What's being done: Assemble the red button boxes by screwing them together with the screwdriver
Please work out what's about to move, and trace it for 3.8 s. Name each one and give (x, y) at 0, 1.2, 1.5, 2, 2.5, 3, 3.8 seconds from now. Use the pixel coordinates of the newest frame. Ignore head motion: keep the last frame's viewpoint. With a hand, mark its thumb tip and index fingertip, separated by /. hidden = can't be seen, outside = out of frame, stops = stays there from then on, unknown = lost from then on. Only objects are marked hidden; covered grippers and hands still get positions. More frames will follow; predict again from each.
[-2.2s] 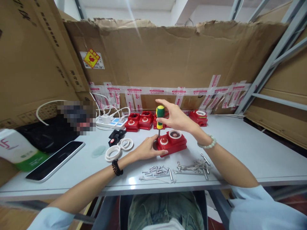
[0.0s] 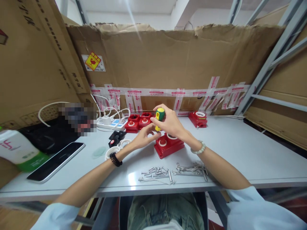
green and yellow screwdriver: (159, 120) (168, 112) (177, 115) (192, 113) (186, 120) (191, 128) (199, 120)
red button box cover: (169, 141) (169, 141) (169, 141) (169, 140) (164, 137) (168, 125) (180, 110)
white plastic ring: (173, 136) (173, 136) (173, 136) (173, 134) (168, 131) (169, 119) (181, 105)
clear round lens: hidden (173, 134) (173, 134) (173, 134) (167, 131) (160, 131) (147, 131)
silver screw: hidden (156, 135) (155, 168) hidden hidden hidden hidden
left hand: (162, 135)/(161, 131) (158, 139)/(156, 140) (155, 172)/(152, 171) (172, 153)/(169, 131) (164, 150)/(165, 127) (166, 138)/(160, 116) (151, 133)/(151, 129)
right hand: (152, 119)/(154, 112) (159, 105)/(166, 108) (168, 108)/(174, 113) (182, 108)/(187, 112) (174, 121)/(176, 121) (178, 117)/(185, 122) (189, 107)/(195, 113)

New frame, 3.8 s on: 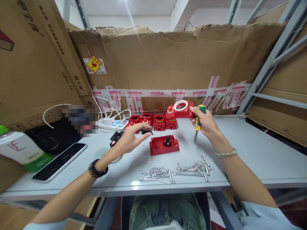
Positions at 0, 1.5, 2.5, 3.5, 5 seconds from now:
green and yellow screwdriver: (199, 120) (195, 121) (192, 123) (187, 141) (177, 132)
red button box cover: (179, 110) (176, 114) (174, 118) (170, 129) (168, 126)
white plastic ring: (180, 105) (176, 110) (172, 115) (164, 133) (162, 129)
clear round lens: (146, 131) (98, 149) hidden (102, 153) (102, 153)
left hand: (151, 134)/(151, 129) (107, 146)/(110, 143) (121, 132)/(120, 123) (163, 139)/(169, 130) (160, 129)/(161, 123)
right hand: (189, 108)/(194, 113) (184, 110)/(190, 115) (181, 113)/(187, 117) (173, 117)/(172, 136) (162, 143)/(170, 120)

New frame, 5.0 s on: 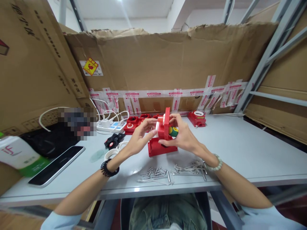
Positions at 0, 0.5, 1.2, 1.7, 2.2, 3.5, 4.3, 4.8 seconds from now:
green and yellow screwdriver: (174, 132) (174, 131) (176, 132) (176, 130) (176, 128) (180, 130) (183, 126) (179, 132)
red button box cover: (165, 126) (165, 125) (166, 131) (167, 123) (166, 121) (171, 122) (159, 129) (162, 138)
white plastic ring: (157, 129) (157, 131) (140, 124) (95, 151) (114, 148) stops
left hand: (157, 130)/(158, 123) (158, 137)/(159, 122) (140, 114)/(143, 121) (101, 151)/(103, 145) (117, 152)/(121, 142) (166, 146)/(163, 117) (153, 144)/(158, 121) (154, 149)/(162, 129)
right hand: (159, 144)/(166, 120) (159, 141)/(166, 119) (165, 136)/(167, 117) (162, 135)/(168, 113) (163, 136)/(168, 112) (165, 138)/(166, 115) (170, 134)/(169, 118) (170, 143)/(167, 128)

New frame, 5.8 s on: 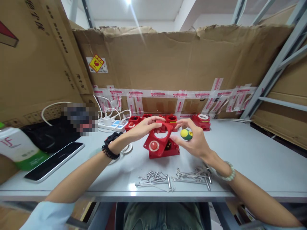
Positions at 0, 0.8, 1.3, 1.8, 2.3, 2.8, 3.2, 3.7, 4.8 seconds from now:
green and yellow screwdriver: (187, 135) (178, 141) (186, 137) (191, 126) (203, 118) (217, 114) (208, 114) (174, 144) (201, 124)
red button box cover: (158, 139) (162, 144) (171, 137) (185, 122) stops
red button box base: (166, 150) (166, 150) (171, 147) (185, 130) stops
red button box with white ring: (201, 121) (201, 121) (201, 121) (201, 121) (199, 121) (207, 113) (189, 114) (157, 142) (155, 138)
left hand: (164, 126)/(166, 122) (164, 138)/(165, 130) (160, 148)/(167, 131) (157, 152)/(164, 139) (156, 153)/(163, 139) (155, 152)/(161, 140) (157, 149)/(162, 135) (162, 158)/(165, 128) (157, 148)/(158, 130)
right hand: (170, 137)/(176, 127) (173, 153)/(168, 132) (182, 150)/(178, 133) (184, 130)/(193, 126) (195, 120)/(207, 116) (206, 117)/(217, 113) (195, 118)/(199, 110) (167, 156)/(161, 134) (198, 129)/(200, 129)

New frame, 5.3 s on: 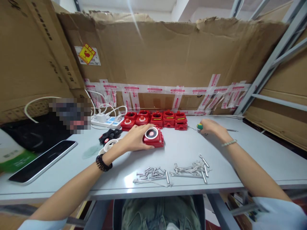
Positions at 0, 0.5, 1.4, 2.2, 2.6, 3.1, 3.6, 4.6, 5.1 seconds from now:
green and yellow screwdriver: (201, 127) (203, 150) (178, 126) (174, 124) (174, 123) (173, 122) (173, 124) (171, 121) (178, 116)
red button box with white ring: (153, 137) (154, 139) (158, 143) (158, 143) stops
T-shaped metal pin: (194, 129) (189, 156) (188, 158) (188, 158) hidden hidden hidden hidden hidden
left hand: (154, 147)/(155, 129) (155, 150)/(157, 131) (164, 151)/(164, 132) (164, 151)/(164, 132) (172, 146)/(173, 133) (175, 140)/(170, 140) (175, 142)/(171, 141) (174, 142)/(172, 133) (171, 141)/(169, 143)
right hand: (202, 133)/(203, 132) (208, 157)/(211, 152) (174, 113)/(179, 116) (167, 117)/(167, 109) (170, 120)/(169, 112) (163, 123)/(167, 111) (164, 124)/(166, 113) (165, 123)/(168, 118) (171, 115)/(174, 109)

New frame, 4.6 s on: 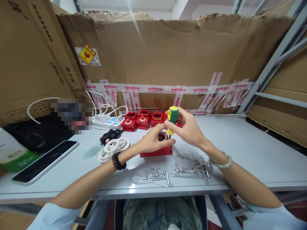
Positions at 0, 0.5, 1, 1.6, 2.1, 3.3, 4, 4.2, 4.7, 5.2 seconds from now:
green and yellow screwdriver: (172, 121) (179, 116) (182, 114) (177, 116) (173, 115) (171, 115) (171, 116) (170, 116) stops
silver screw: (170, 144) (171, 141) (164, 168) hidden hidden hidden hidden hidden hidden hidden
left hand: (175, 143)/(173, 133) (172, 142)/(169, 143) (163, 173)/(163, 172) (167, 150)/(166, 132) (167, 149)/(166, 133) (167, 149)/(166, 134) (171, 128)/(171, 131) (171, 129)/(169, 131) (171, 129)/(173, 129) (172, 129)/(170, 131)
right hand: (165, 123)/(168, 118) (171, 115)/(174, 108) (176, 111)/(182, 107) (171, 113)/(177, 110) (166, 114)/(174, 109) (166, 102)/(172, 106) (171, 106)/(165, 101) (167, 108)/(163, 100) (164, 111)/(163, 99) (163, 113)/(164, 103)

